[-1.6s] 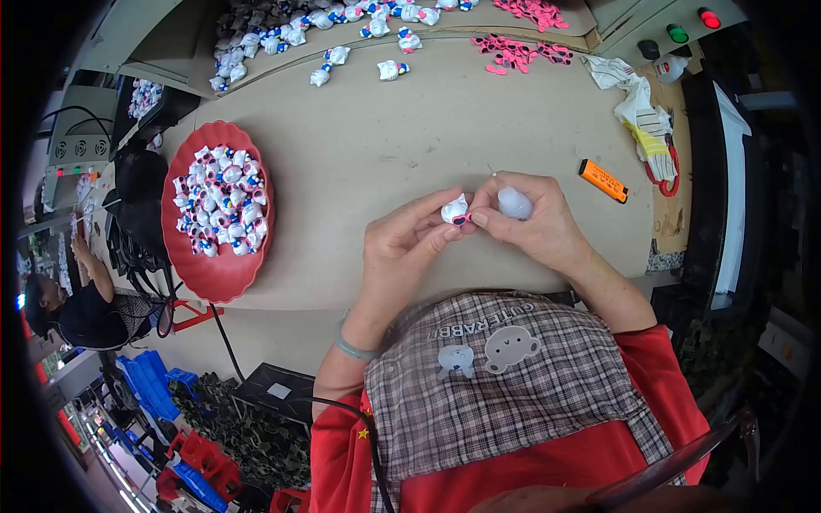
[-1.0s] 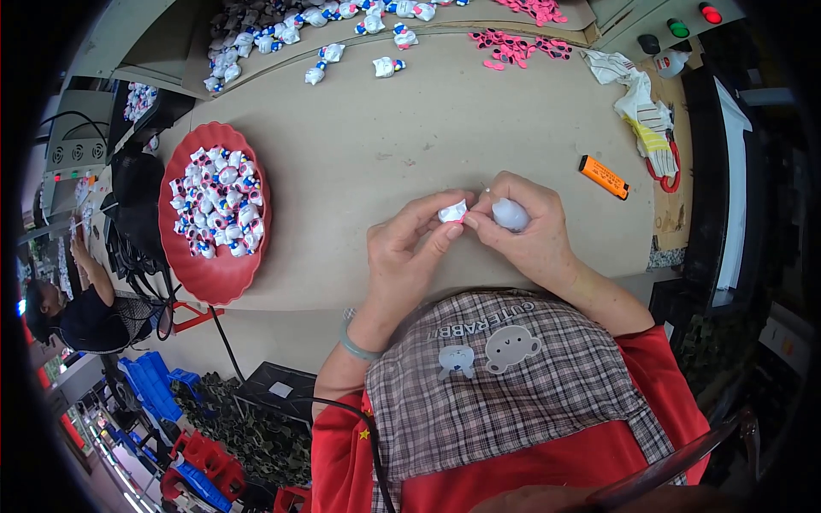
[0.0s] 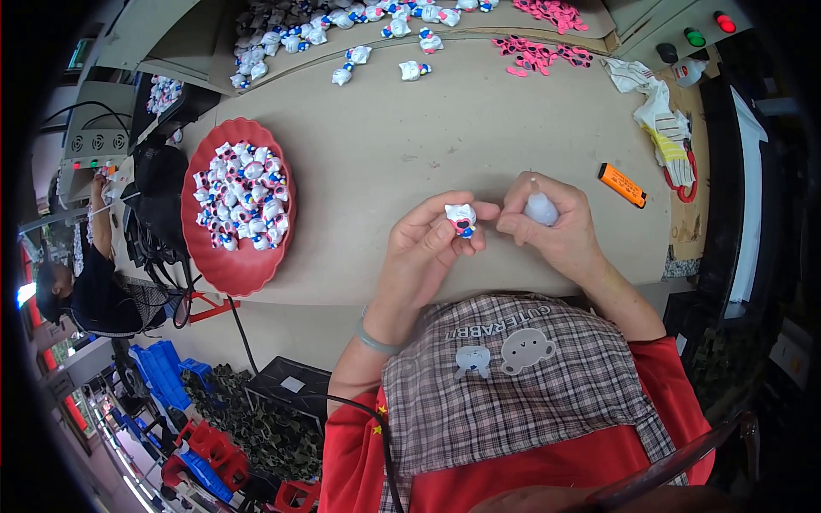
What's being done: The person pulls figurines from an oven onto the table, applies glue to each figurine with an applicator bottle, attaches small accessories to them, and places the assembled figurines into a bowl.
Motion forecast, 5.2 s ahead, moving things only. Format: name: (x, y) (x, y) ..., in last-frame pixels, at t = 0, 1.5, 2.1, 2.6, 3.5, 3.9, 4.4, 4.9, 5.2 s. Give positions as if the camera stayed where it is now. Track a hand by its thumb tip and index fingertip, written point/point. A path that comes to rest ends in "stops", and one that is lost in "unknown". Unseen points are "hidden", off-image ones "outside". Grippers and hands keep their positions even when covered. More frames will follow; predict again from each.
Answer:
glue applicator bottle: (540, 208) (545, 198) (553, 180) (557, 183) (541, 193) (544, 192) (540, 196) (550, 189) (546, 191)
white cat figurine: (413, 71) (412, 70) (442, 198) (445, 202) (453, 201) stops
left hand: (451, 227)/(470, 193) (408, 85)/(413, 64) (438, 205)/(439, 176) (445, 215)/(445, 179) (454, 212)/(454, 181) (450, 212)/(449, 182) (448, 211)/(446, 179) (446, 211)/(451, 179) (450, 211)/(455, 179)
right hand: (499, 221)/(513, 218) (512, 208)/(522, 208) (541, 184)/(535, 155) (564, 181)/(563, 138) (535, 198)/(543, 156) (536, 200)/(549, 157) (533, 203)/(542, 158) (548, 193)/(556, 149) (543, 196)/(551, 153)

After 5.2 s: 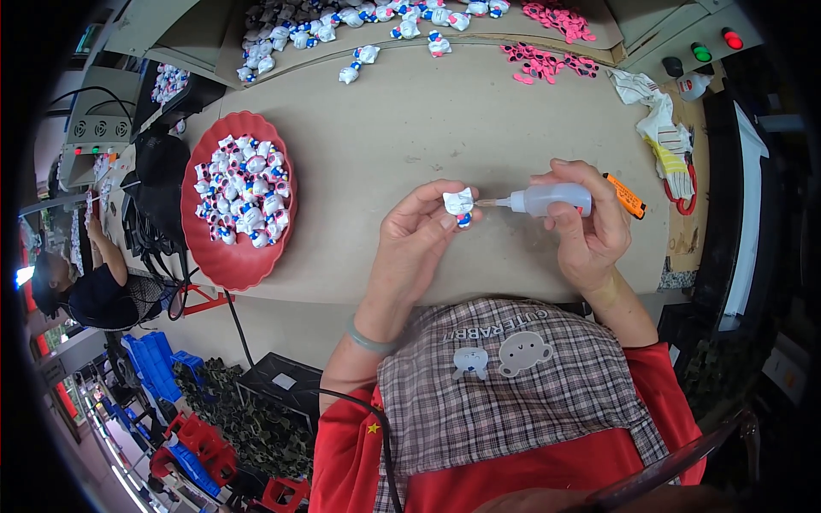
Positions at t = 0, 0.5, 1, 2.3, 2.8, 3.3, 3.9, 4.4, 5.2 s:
glue applicator bottle: (550, 200) (551, 204) (547, 198) (533, 80) (532, 83) (546, 163) (542, 198) (528, 210) (518, 216)
tiny pink sunglasses: hidden hidden hidden hidden hidden (511, 167) (498, 208) (480, 220) (472, 222)
right hand: (547, 205)/(557, 163) (554, 208)/(560, 161) (545, 200)/(552, 163) (528, 86)/(533, 71) (527, 85)/(533, 72) (519, 174)/(512, 165) (510, 218)/(512, 209) (494, 223)/(499, 214) (488, 221)/(500, 208)

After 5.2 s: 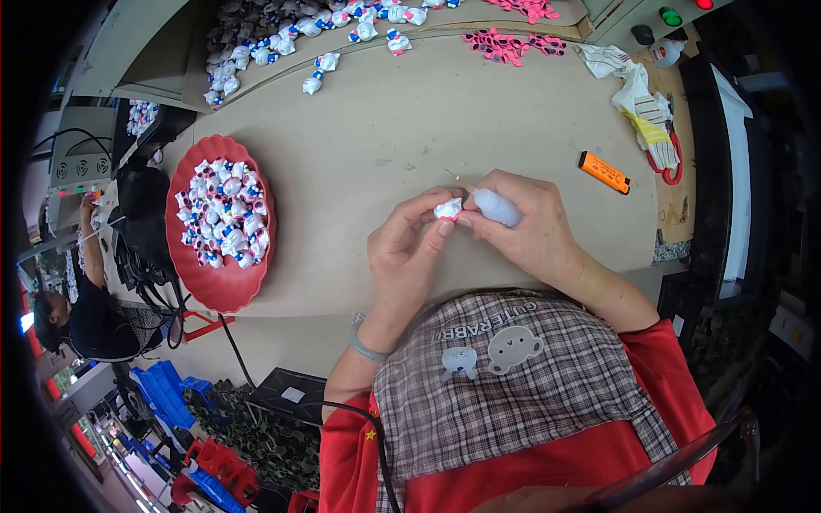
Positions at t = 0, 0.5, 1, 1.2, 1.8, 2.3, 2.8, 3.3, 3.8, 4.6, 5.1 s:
glue applicator bottle: (495, 206) (488, 198) (512, 181) (510, 175) (510, 176) (512, 180) (507, 173) (529, 160) (523, 181) (512, 186) (511, 189)
white cat figurine: (448, 209) (441, 205) (421, 204) (410, 206) hidden hidden hidden hidden hidden hidden hidden
white cat figurine: (312, 83) (312, 83) (312, 83) (312, 83) (312, 83) (311, 81) (390, 176) (414, 205) (418, 205) (424, 205) (419, 202)
tiny pink sunglasses: (449, 218) (442, 214) (422, 209) hidden hidden hidden hidden hidden hidden hidden hidden
left hand: (451, 222)/(448, 195) (443, 217)/(438, 191) (406, 206)/(417, 175) (398, 205)/(406, 180) (241, 205)/(225, 175) (316, 88)/(305, 73) (388, 184)/(389, 159) (419, 218)/(414, 183) unknown
right hand: (465, 215)/(476, 200) (455, 210)/(468, 194) (478, 195)/(487, 187) (476, 188)/(484, 182) (481, 188)/(489, 184) (480, 190)/(488, 186) (502, 176)/(496, 157) (527, 159)/(528, 120) (526, 185)/(527, 142) (504, 193)/(513, 149) (503, 196)/(513, 152)

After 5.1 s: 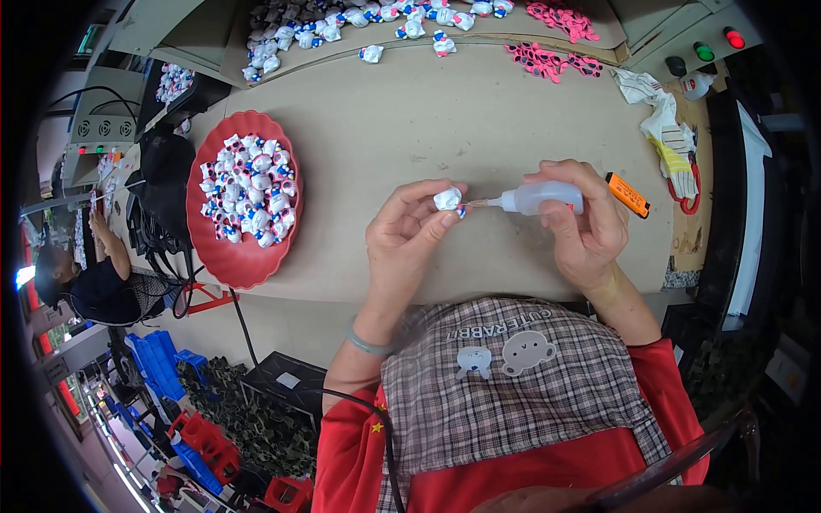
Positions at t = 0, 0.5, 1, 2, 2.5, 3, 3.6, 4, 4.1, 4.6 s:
glue applicator bottle: (543, 199) (552, 195) (550, 192) (581, 153) (594, 98) (571, 80) (577, 109) (533, 183) (526, 188) (521, 195)
white cat figurine: (450, 201) (450, 202) (456, 203) (452, 197) (456, 198) (455, 198) (455, 198) (469, 198) (471, 198) (475, 202)
tiny pink sunglasses: hidden hidden hidden hidden hidden hidden (541, 115) (492, 207) (483, 212) (481, 209)
left hand: (454, 214)/(446, 183) (452, 216)/(451, 182) (455, 217)/(457, 179) (449, 213)/(453, 177) (452, 213)/(455, 181) (452, 212)/(455, 180) (454, 209)/(457, 177) (467, 213)/(467, 179) (468, 213)/(467, 180) (472, 218)/(473, 185)
right hand: (535, 204)/(548, 164) (553, 197)/(558, 159) (550, 195)/(556, 158) (580, 156)/(585, 119) (577, 105)/(582, 93) (561, 88)/(569, 78) (553, 118)/(552, 121) (507, 201)/(505, 197) (498, 208)/(498, 206) (495, 209)/(498, 206)

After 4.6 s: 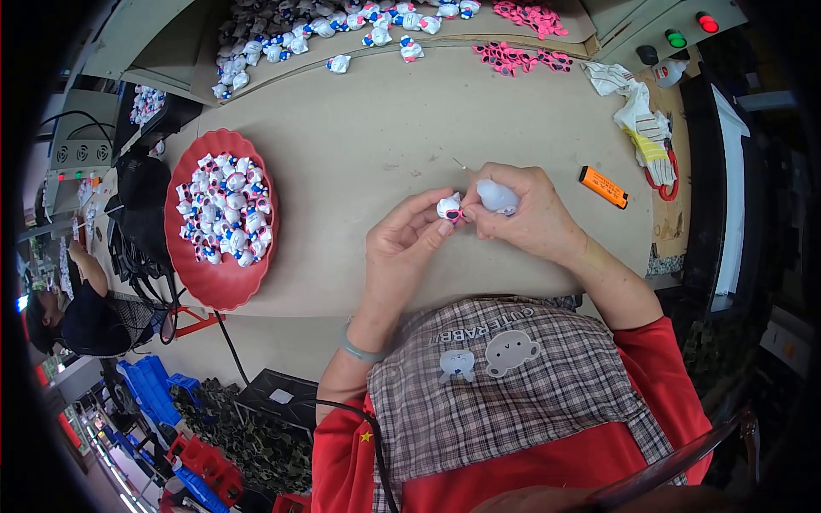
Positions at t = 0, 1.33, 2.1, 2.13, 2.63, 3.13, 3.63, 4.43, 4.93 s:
glue applicator bottle: (496, 196) (501, 212) (511, 194) (511, 193) (515, 198) (516, 182) (535, 165) (534, 193) (528, 197)
white cat figurine: (337, 64) (337, 64) (337, 64) (337, 64) (341, 67) (364, 93) (417, 183) (434, 208) (432, 205)
left hand: (449, 223)/(447, 190) (451, 232)/(447, 202) (277, 192)/(259, 165) (290, 182)/(276, 152) (347, 68)/(330, 63) (359, 100)/(362, 84) (415, 190)/(418, 162) (437, 218)/(437, 184) (435, 216)/(435, 182)
right hand: (470, 213)/(473, 209) (464, 225)/(474, 208) (484, 205)/(491, 195) (482, 203)/(489, 195) (485, 208)/(492, 200) (505, 182)/(506, 168) (528, 166)/(525, 142) (536, 194)/(536, 160) (521, 200)/(528, 164)

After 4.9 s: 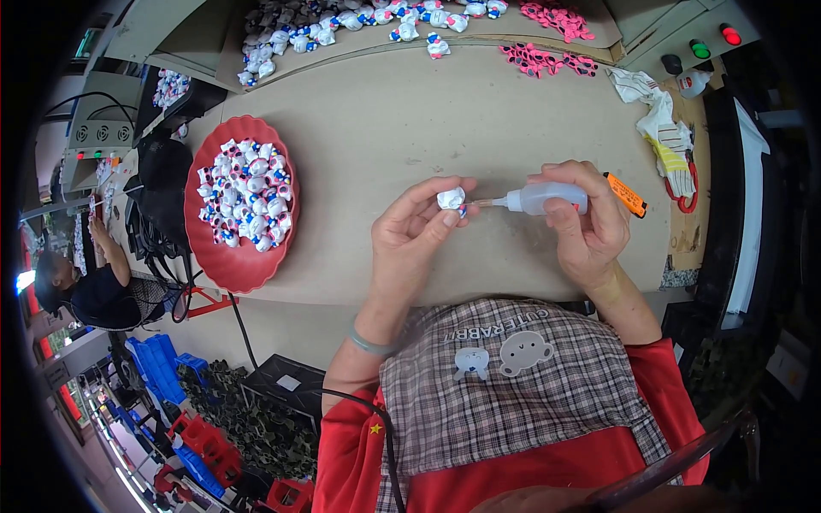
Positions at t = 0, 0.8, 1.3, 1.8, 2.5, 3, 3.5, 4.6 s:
glue applicator bottle: (548, 199) (546, 199) (542, 200) (550, 195) (549, 194) (559, 196) (545, 195) (589, 97)
right hand: (541, 201)/(550, 166) (538, 203)/(551, 170) (534, 203)/(548, 169) (546, 196)/(554, 164) (545, 194)/(555, 164) (555, 196)/(564, 165) (538, 195)/(549, 165) (564, 103)/(568, 96)

